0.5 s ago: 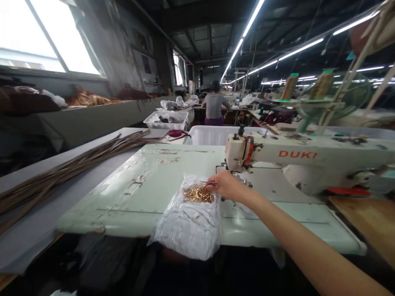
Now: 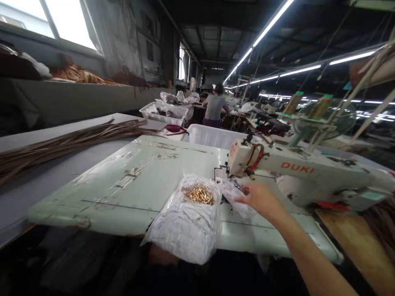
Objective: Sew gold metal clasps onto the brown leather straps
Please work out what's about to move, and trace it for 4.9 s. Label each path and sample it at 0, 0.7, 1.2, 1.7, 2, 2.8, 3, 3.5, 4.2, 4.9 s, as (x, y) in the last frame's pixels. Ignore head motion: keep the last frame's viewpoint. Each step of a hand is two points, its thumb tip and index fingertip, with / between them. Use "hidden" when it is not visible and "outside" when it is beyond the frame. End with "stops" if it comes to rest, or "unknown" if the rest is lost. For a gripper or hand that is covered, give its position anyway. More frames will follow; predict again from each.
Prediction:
plastic bag of gold clasps: (187, 221) (187, 221) (186, 221) (185, 224) (185, 223) (186, 222) (184, 222) (186, 224) (185, 225) (190, 213)
small bag of silver clasps: (238, 197) (240, 198) (242, 196) (240, 198) (239, 199) (258, 192) stops
thread snips: (242, 188) (260, 201) (252, 190) (268, 206) (259, 207) (210, 187) (201, 180) (206, 175) (204, 184) (196, 167)
right hand: (235, 198)/(241, 195) (249, 199)/(248, 204) (242, 192)/(244, 203) (254, 204)/(250, 200) (251, 208)/(250, 200) (213, 192)/(207, 192) (209, 185)/(204, 185) (203, 180)/(202, 180) (201, 189)/(203, 186) (197, 171)/(197, 171)

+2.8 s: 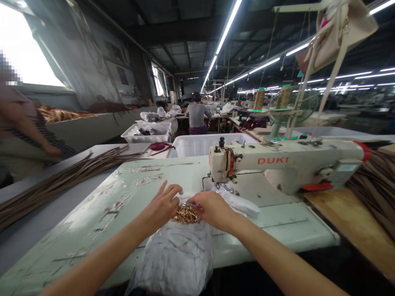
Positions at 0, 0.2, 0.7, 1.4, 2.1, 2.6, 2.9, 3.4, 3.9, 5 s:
plastic bag of gold clasps: (177, 249) (175, 250) (176, 252) (176, 253) (181, 236) (178, 218) (175, 218) (177, 220) (176, 220) (176, 216)
thread snips: (193, 204) (184, 199) (188, 192) (187, 202) (178, 185) (188, 181) (190, 175) (186, 181) (185, 186) (186, 179)
left hand: (177, 202)/(178, 207) (176, 202)/(177, 206) (172, 200)/(177, 201) (163, 204)/(167, 202) (166, 288)/(171, 238) (168, 205)/(168, 196) (169, 184)/(171, 185) (172, 193)/(175, 184) (173, 192)/(172, 188) (174, 173)/(172, 176)
right hand: (195, 209)/(190, 210) (192, 202)/(189, 202) (185, 198)/(184, 198) (184, 209)/(186, 205) (180, 189)/(181, 189) (184, 189)/(183, 186) (182, 184)/(184, 183) (185, 188)/(183, 184) (189, 190)/(189, 189) (180, 189)/(183, 184)

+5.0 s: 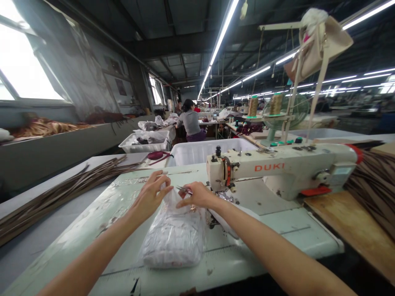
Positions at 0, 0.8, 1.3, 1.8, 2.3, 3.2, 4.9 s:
thread snips: (184, 190) (189, 188) (189, 181) (184, 179) (186, 177) (190, 180) (146, 249)
white tissue paper sheet: (176, 201) (181, 198) (178, 192) (178, 197) (180, 200) (176, 188) outside
left hand: (171, 185)/(169, 188) (175, 191)/(171, 178) (168, 187)/(167, 175) (159, 188)/(164, 184) (159, 191)/(162, 179) (171, 183)/(171, 178) outside
right hand: (178, 201)/(181, 196) (186, 192)/(188, 196) (187, 187)/(188, 192) (185, 186)/(185, 192) (186, 185)/(188, 188) (183, 189)/(185, 191) (136, 263)/(127, 243)

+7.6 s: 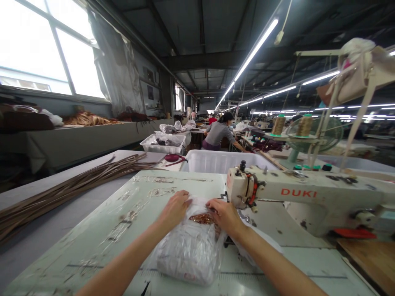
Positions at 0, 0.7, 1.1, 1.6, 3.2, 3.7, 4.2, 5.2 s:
thread snips: hidden (211, 187) (212, 184) (215, 171) hidden hidden (205, 202) (210, 209)
white tissue paper sheet: (197, 206) (196, 195) (197, 197) (200, 184) hidden hidden hidden hidden
left hand: (190, 200)/(192, 204) (192, 181)/(195, 182) (192, 175)/(198, 174) (193, 166)/(201, 164) unknown
right hand: (211, 213)/(207, 210) (203, 193)/(211, 179) (207, 184)/(207, 189) (211, 172)/(212, 180) (205, 203)/(203, 205) unknown

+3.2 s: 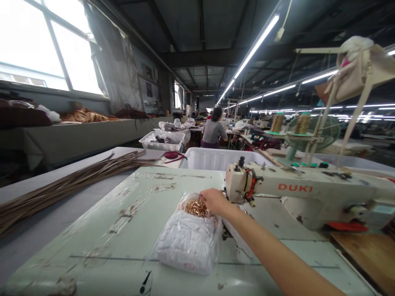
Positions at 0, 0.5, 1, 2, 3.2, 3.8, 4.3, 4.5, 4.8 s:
thread snips: hidden hidden (205, 197) (209, 203) (211, 186) (218, 184) (215, 178) (212, 178) (214, 172)
white tissue paper sheet: hidden hidden hidden (198, 204) (198, 194) (203, 193) (201, 189) (201, 189) (198, 187)

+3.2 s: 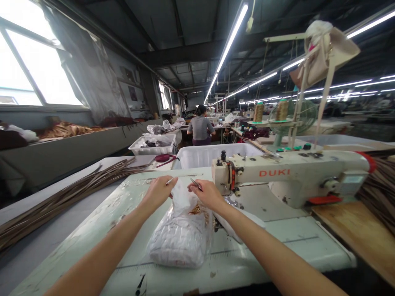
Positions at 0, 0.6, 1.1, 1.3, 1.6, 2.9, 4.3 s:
thread snips: (196, 184) (202, 182) (197, 176) (195, 176) (196, 171) (196, 176) (193, 196)
white tissue paper sheet: (183, 194) (187, 192) (185, 189) (185, 189) (182, 188) (186, 187) (177, 200)
left hand: (179, 177)/(177, 186) (179, 168)/(178, 175) (169, 165)/(171, 171) (166, 168)/(167, 173) (161, 171)/(162, 175) (177, 178)/(174, 182) (173, 216)/(176, 203)
right hand: (193, 187)/(189, 189) (197, 184)/(197, 192) (190, 182)/(194, 185) (189, 180)/(198, 183) (191, 183)/(197, 184) (190, 183)/(193, 184) (194, 219)/(194, 206)

